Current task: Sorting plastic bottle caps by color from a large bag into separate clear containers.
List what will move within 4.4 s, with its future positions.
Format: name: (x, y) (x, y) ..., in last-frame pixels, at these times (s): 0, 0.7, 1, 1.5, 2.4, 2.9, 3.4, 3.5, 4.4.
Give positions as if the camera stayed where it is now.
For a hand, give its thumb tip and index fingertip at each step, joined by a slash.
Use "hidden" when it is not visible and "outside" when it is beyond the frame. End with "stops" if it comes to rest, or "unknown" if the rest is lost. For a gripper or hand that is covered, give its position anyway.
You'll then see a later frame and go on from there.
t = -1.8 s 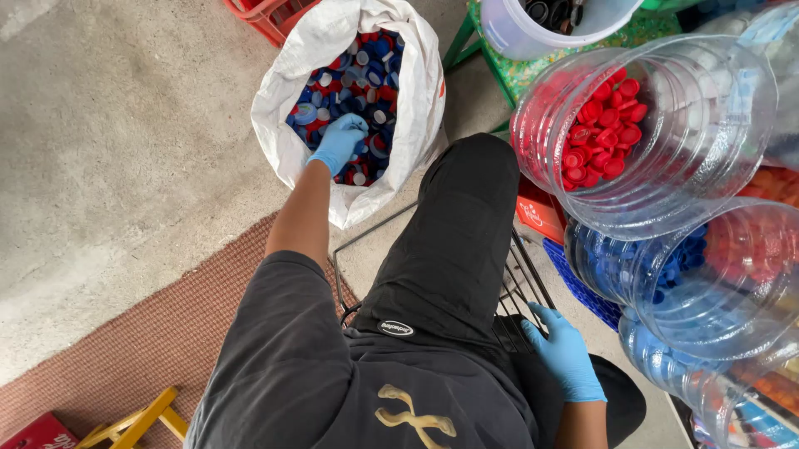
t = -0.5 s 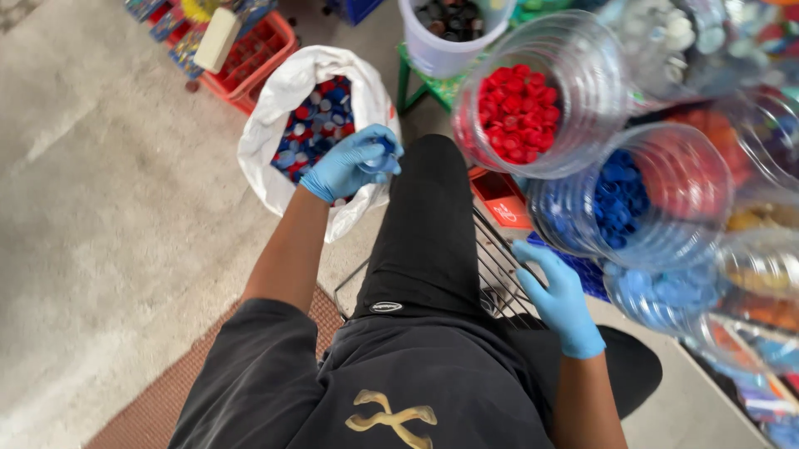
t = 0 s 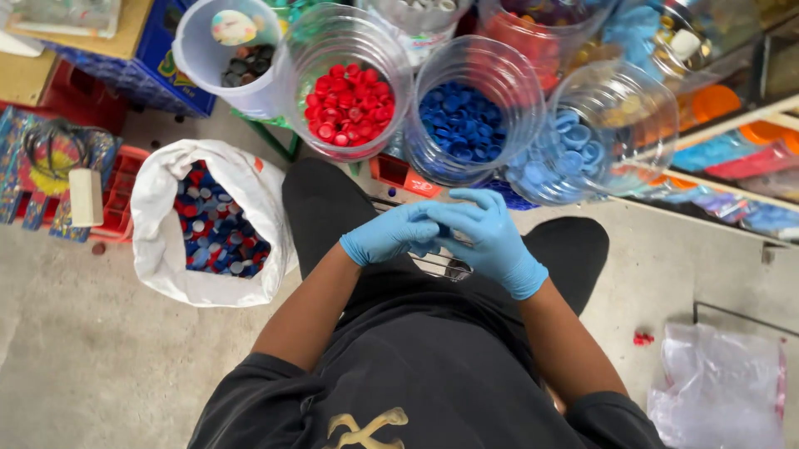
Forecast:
handful of blue bottle caps: (318, 212) (418, 217) (415, 213) (419, 216) (422, 228) (418, 222) (425, 227) (426, 227) (426, 216)
dark blue bottle cap: hidden hidden hidden (436, 198) (556, 111) hidden hidden hidden hidden
left hand: (440, 231)/(450, 216) (424, 205)/(428, 197) (424, 202)/(426, 191) (426, 204)/(436, 181) (429, 225)/(454, 194) (423, 219)/(446, 188) (431, 217)/(453, 184) (433, 215)/(455, 183) (423, 198)/(442, 186)
right hand: (432, 232)/(432, 213) (610, 79)/(656, 37) unknown

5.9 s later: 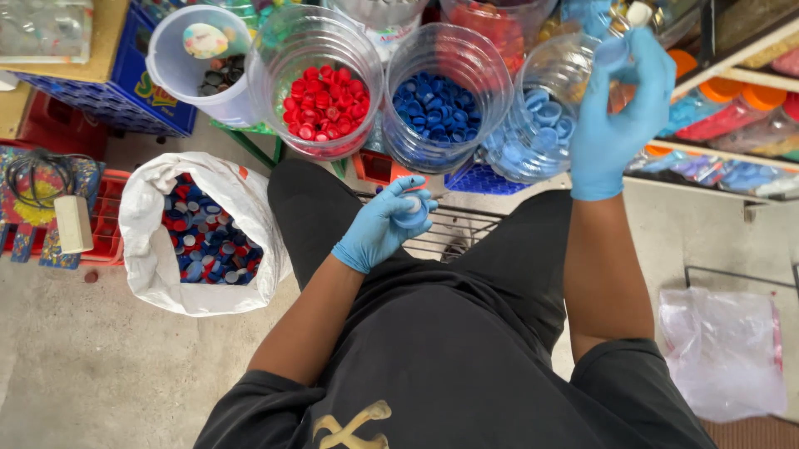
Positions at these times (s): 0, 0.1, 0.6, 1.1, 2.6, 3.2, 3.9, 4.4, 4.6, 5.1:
handful of blue bottle caps: (409, 211) (411, 210) (425, 202) (423, 209) hidden hidden hidden hidden hidden hidden
light blue bottle cap: (612, 52) (599, 62) hidden hidden hidden hidden hidden hidden hidden hidden
large light blue cap with green label: hidden hidden hidden hidden (383, 163) (648, 42) hidden hidden hidden hidden
left hand: (415, 202)/(422, 182) (416, 196)/(424, 178) (426, 163)/(444, 164) (428, 194)/(430, 170) (379, 164)/(379, 154) (394, 156)/(402, 135) (213, 203)/(220, 189) (219, 248)/(227, 253) (214, 234)/(226, 239) (231, 195)/(193, 182)
right hand: (599, 65)/(623, 38) (605, 65)/(649, 27) (423, 211)/(419, 187) (424, 218)/(427, 202) (393, 107)/(385, 78) (634, 56)/(668, 7) (612, 77)/(609, 48) (421, 214)/(415, 205) (431, 239)/(434, 201) (439, 247)/(440, 199)

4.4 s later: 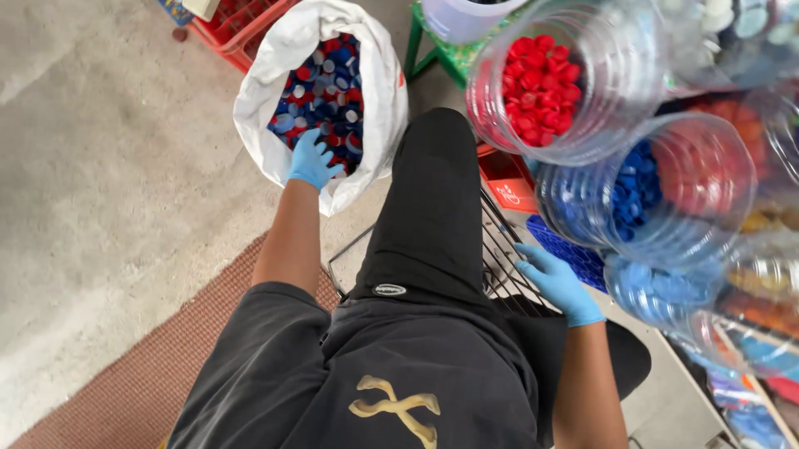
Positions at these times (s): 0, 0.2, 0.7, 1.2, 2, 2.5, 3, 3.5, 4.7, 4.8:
handful of mixed bottle caps: hidden hidden hidden hidden (298, 117) (292, 123) (284, 122) (275, 112) (295, 115) (295, 115)
left hand: (320, 125)/(319, 130) (326, 110)/(328, 118) (367, 87)/(344, 43) (354, 123)/(348, 116) (315, 115)/(303, 108) (309, 112)/(292, 109) (300, 96)/(285, 109) (287, 92)/(270, 97) (306, 96)/(292, 104) (304, 95)/(291, 104)
right hand: (520, 265)/(518, 249) (497, 279)/(525, 247) (492, 285)/(530, 249) (487, 278)/(526, 241) (487, 273)/(524, 236) (486, 272)/(521, 235) (486, 267)/(520, 234) stops

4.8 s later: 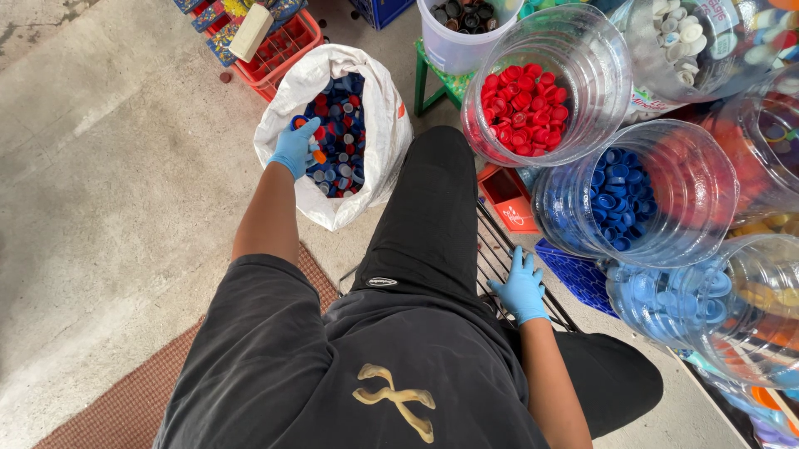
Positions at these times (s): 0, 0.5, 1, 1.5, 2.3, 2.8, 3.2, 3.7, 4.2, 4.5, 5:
handful of mixed bottle caps: (312, 137) (352, 142) (514, 231) (545, 237) (535, 243) (547, 242) (559, 256) (566, 260) (547, 258) (547, 254) hidden
orange bottle cap: hidden hidden (501, 262) (522, 266) outside hidden hidden hidden hidden hidden hidden
small orange bottle cap: hidden hidden (512, 210) (542, 225) (533, 230) (546, 228) (561, 247) (573, 251) (587, 245) (581, 247) (576, 252)
large dark blue bottle cap: hidden hidden (510, 208) (541, 223) (532, 230) (545, 227) (561, 245) (572, 250) (589, 243) hidden hidden
red bottle cap: hidden (364, 152) (528, 238) (561, 247) (551, 253) (562, 252) (563, 254) (565, 257) (566, 260) (564, 255) hidden
left hand: (321, 121)/(309, 128) (373, 142)/(359, 145) (534, 224)/(522, 224) (573, 240)/(563, 239) (559, 245)/(548, 247) (571, 250)/(561, 246) (587, 265)/(575, 263) (579, 278)/(570, 270) (584, 239)/(569, 251) (576, 231)/(567, 242) (572, 240)/(574, 243)
right hand: (488, 278)/(520, 249) (488, 262)/(501, 235) (526, 253)/(543, 219) (553, 264)/(533, 249) outside unknown

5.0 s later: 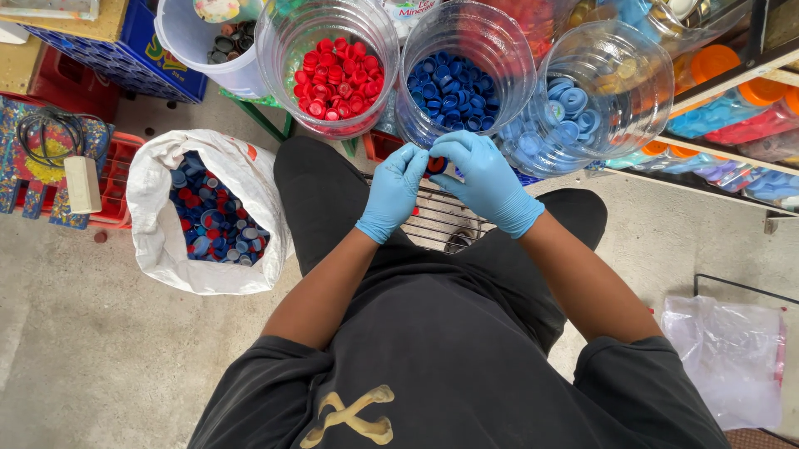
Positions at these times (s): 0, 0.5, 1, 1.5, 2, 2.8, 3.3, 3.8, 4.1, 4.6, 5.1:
handful of mixed bottle caps: hidden hidden hidden hidden hidden hidden hidden hidden hidden (391, 189) (398, 170)
small orange bottle cap: (434, 163) (440, 171) (495, 108) hidden hidden hidden hidden hidden hidden hidden hidden
black bottle cap: hidden hidden (427, 173) (426, 172) (424, 160) (423, 122) hidden hidden hidden hidden hidden
large dark blue bottle cap: hidden hidden (427, 173) (426, 172) (424, 159) (416, 168) (386, 177) (362, 153) (411, 155) (507, 40) (466, 60)
left hand: (427, 156)/(433, 157) (431, 167)/(434, 178) (419, 167)/(418, 178) (415, 164)/(414, 176) (414, 151)/(415, 168) (408, 157)/(408, 172) (376, 168)/(380, 173) (351, 148)/(356, 156) (401, 141)/(403, 156) (405, 152)/(403, 164) (414, 162)/(405, 157)
right hand: (434, 177)/(434, 154) (434, 187)/(448, 174) (483, 108)/(485, 110) (531, 15)/(542, 18) (432, 162)/(423, 140) (421, 136)/(425, 127) unknown

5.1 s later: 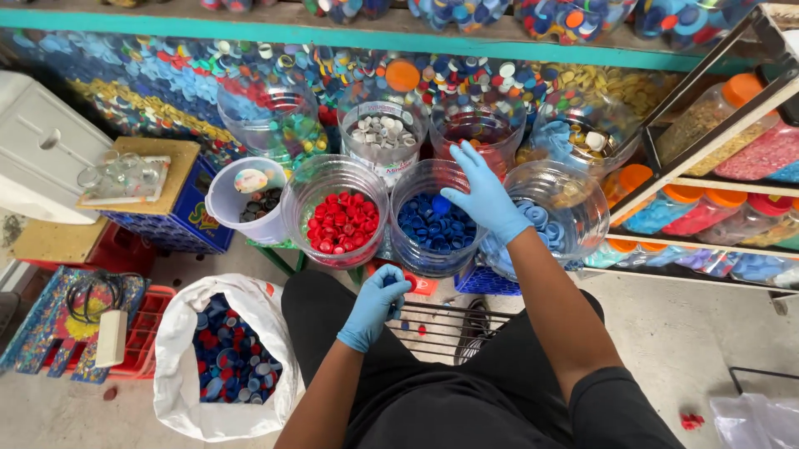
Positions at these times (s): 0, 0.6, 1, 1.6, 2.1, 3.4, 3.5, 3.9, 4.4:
handful of mixed bottle caps: (399, 292) (408, 264) (406, 249) (348, 278) (363, 278) (416, 297) (419, 299) (425, 304) (420, 297)
red bottle cap: (409, 283) (423, 254) (437, 238) (351, 156) hidden hidden hidden hidden hidden
left hand: (412, 283)/(404, 280) (421, 259)/(413, 249) (424, 251)/(415, 244) (351, 260)/(353, 251) (359, 243)/(374, 251) (415, 261)/(431, 291) (418, 262)/(433, 291) (425, 268)/(435, 297) (415, 259)/(430, 285)
right hand: (443, 195)/(448, 149) (422, 267)/(415, 238) (434, 244)/(428, 221) (353, 162)/(345, 141) (367, 261)/(344, 241) (422, 288)/(421, 271) (424, 294)/(425, 273) (430, 298)/(436, 283) (426, 284)/(417, 265)

